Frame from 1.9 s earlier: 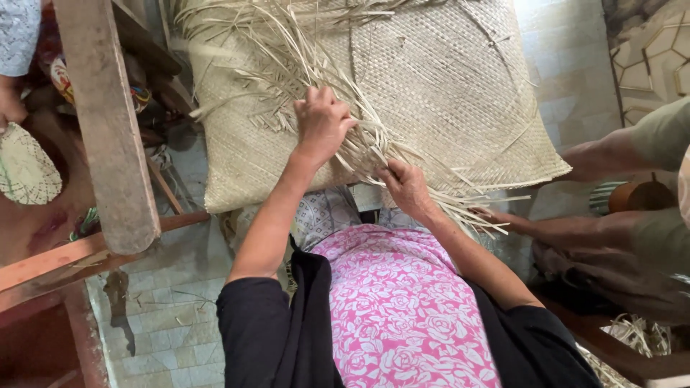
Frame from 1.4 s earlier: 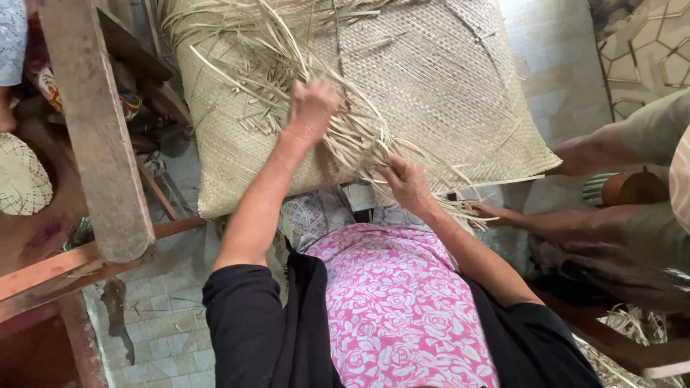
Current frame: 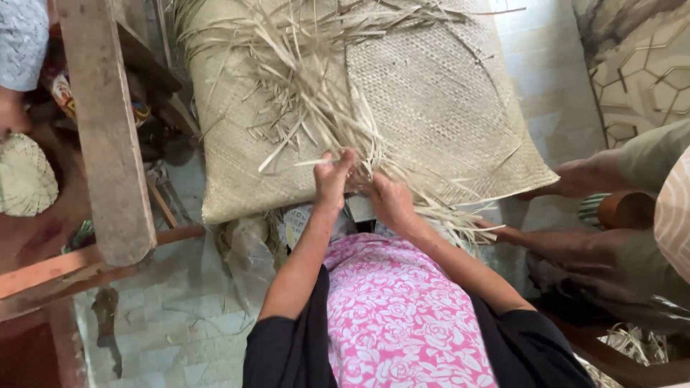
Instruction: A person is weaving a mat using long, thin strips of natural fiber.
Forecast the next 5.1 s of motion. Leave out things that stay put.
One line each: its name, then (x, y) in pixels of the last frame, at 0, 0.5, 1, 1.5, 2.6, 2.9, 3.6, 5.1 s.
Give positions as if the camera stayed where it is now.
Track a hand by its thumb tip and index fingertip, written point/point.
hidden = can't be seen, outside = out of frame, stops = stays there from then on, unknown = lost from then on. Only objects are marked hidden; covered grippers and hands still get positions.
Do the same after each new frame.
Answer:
left hand: (350, 155)/(336, 160) (332, 138)/(336, 153) (316, 129)/(333, 162) (326, 129)/(342, 155) (349, 142)/(354, 135) (356, 146)/(353, 146) (335, 110)/(356, 90) (350, 161)/(351, 163)
right hand: (364, 188)/(377, 191) (407, 151)/(405, 139) (402, 154)/(401, 144) (341, 209)/(352, 176) (384, 191)/(394, 180) (385, 191)/(395, 180) (392, 190)/(395, 181) (371, 188)/(380, 181)

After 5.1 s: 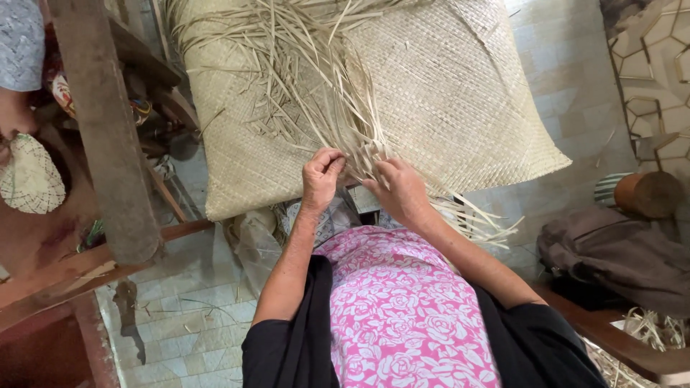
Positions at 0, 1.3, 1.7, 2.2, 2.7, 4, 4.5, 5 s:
left hand: (344, 157)/(345, 158) (366, 159)/(359, 164) (361, 157)/(358, 170) (358, 148)/(356, 161) (365, 148)/(360, 157) (374, 150)/(366, 146) (370, 146)/(365, 149) (368, 147)/(361, 145)
right hand: (367, 183)/(375, 176) (400, 99)/(366, 113) (366, 153)/(362, 149) (358, 164)/(365, 157) (367, 147)/(362, 139) (379, 144)/(381, 138) (366, 155)/(368, 146) (440, 133)/(451, 133)

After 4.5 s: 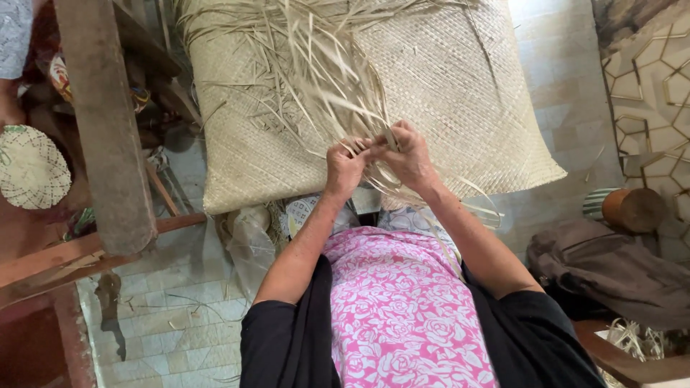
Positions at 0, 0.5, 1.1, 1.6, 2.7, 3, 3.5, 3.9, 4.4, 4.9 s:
small weaving with long fiber strips: (375, 154) (382, 159) (366, 158) (361, 161) (368, 161) (383, 163) (354, 171) (330, 170) (360, 169) (371, 165)
left hand: (379, 144)/(373, 146) (376, 145)/(369, 142) (353, 164)/(344, 160) (341, 122)/(338, 125) (358, 149)/(359, 168) (376, 142)/(369, 150) (329, 154)/(326, 153) (302, 149)/(301, 144) (256, 111)/(261, 117) (263, 118)/(233, 119)
right hand: (373, 153)/(376, 144) (448, 135)/(459, 136) (378, 157)/(383, 154) (370, 164)/(376, 161) (383, 149)/(388, 143) (414, 148)/(418, 143) (392, 152)/(393, 123) (327, 217)/(328, 193) (373, 199)/(374, 199) (379, 192)/(386, 192)

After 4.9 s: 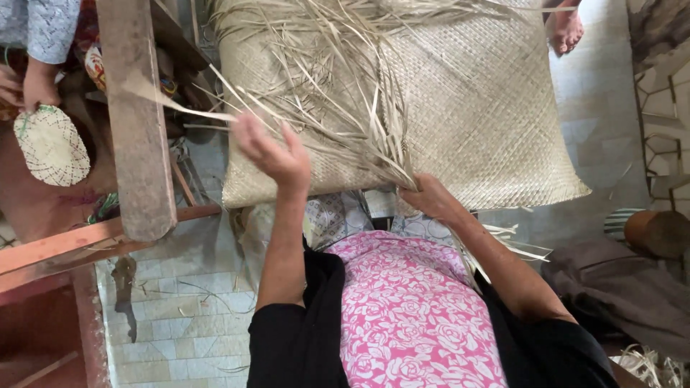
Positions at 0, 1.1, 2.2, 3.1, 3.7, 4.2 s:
small weaving with long fiber strips: (390, 169) (392, 162) (394, 157) (393, 156) (378, 155) (380, 157)
left hand: (288, 117)/(260, 116) (383, 152)/(386, 150) (379, 160)/(377, 163) (381, 159)/(376, 155) (376, 157)/(377, 154) (378, 152)/(372, 163)
right hand: (396, 196)/(403, 197) (389, 172)/(403, 175) (501, 21)/(425, 27) (429, 189)/(427, 179) (385, 155)/(381, 147) (376, 166)/(385, 164)

